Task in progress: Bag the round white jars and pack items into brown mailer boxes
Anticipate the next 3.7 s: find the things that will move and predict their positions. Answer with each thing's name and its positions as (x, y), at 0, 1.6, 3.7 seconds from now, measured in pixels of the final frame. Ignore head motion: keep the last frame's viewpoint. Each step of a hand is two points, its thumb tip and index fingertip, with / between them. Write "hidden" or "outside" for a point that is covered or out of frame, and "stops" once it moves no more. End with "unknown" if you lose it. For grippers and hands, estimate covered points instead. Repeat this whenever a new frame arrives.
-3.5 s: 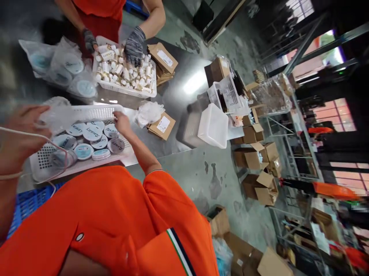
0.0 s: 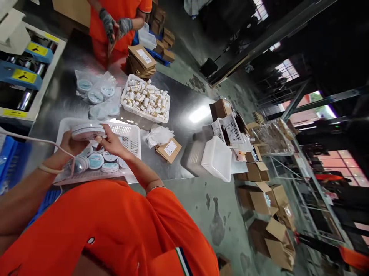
clear plastic bag: (85, 140) (88, 109) hidden
round white jar: (88, 132) (96, 112) (96, 112)
clear plastic bag: hidden outside (97, 148)
left hand: (85, 140)/(88, 136) outside (98, 143)/(97, 139)
right hand: (93, 136)/(96, 127) (61, 137)/(63, 132) (103, 140)/(105, 133)

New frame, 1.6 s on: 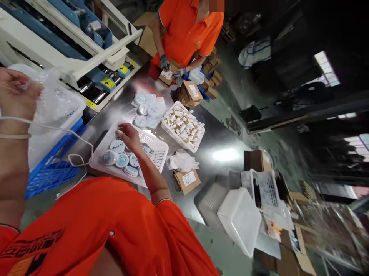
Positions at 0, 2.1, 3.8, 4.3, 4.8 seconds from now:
clear plastic bag: (47, 94) (134, 151) hidden hidden hidden
clear plastic bag: hidden hidden (129, 132) (111, 132) (121, 137)
round white jar: hidden hidden hidden (144, 150) (131, 135)
left hand: (42, 83)/(22, 77) (136, 147)/(136, 143) (122, 130)/(120, 122) (125, 140)/(122, 141) (122, 140)/(127, 134)
right hand: (118, 132)/(120, 129) (142, 147)/(144, 142) (138, 126)/(141, 129) (141, 151)/(148, 147) (131, 141)/(133, 135)

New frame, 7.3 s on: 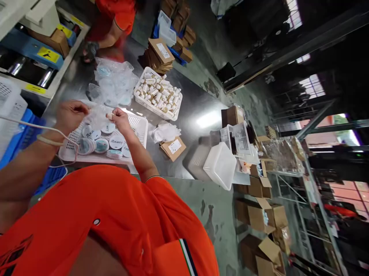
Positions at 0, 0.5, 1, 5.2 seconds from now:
clear plastic bag: (97, 117) (93, 128) (96, 105) hidden
round white jar: (116, 142) (112, 116) (95, 110) hidden
left hand: (87, 113)/(88, 113) (91, 127)/(97, 121) (86, 93)/(91, 86) (76, 103)/(66, 99)
right hand: (103, 113)/(111, 116) (111, 124)/(113, 119) (111, 102)/(111, 101) (93, 109)/(107, 117)

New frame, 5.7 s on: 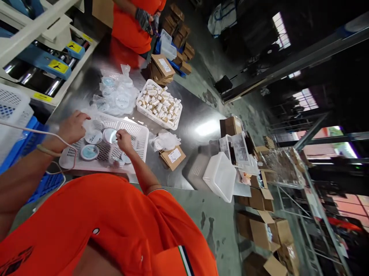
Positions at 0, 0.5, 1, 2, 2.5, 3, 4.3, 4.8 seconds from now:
clear plastic bag: (92, 123) (87, 110) (99, 127) (123, 90) hidden hidden hidden hidden
round white jar: (110, 136) (106, 145) (115, 124) (123, 89) hidden hidden hidden hidden
clear plastic bag: hidden hidden hidden hidden hidden (27, 100) (77, 118) (92, 106)
left hand: (83, 127)/(89, 120) (76, 119)/(82, 114) (101, 133)/(97, 125) unknown
right hand: (116, 138)/(114, 137) (104, 146)/(104, 137) (115, 128)/(119, 124) (125, 100)/(129, 95) (87, 120)/(84, 118) (71, 118)/(74, 122) unknown

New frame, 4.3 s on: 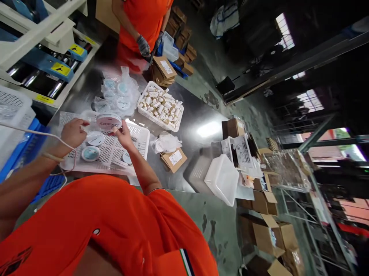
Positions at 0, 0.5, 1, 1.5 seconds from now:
clear plastic bag: (78, 121) (93, 109) (92, 102) (92, 95)
left hand: (84, 133)/(88, 127) (82, 107)/(86, 98) unknown

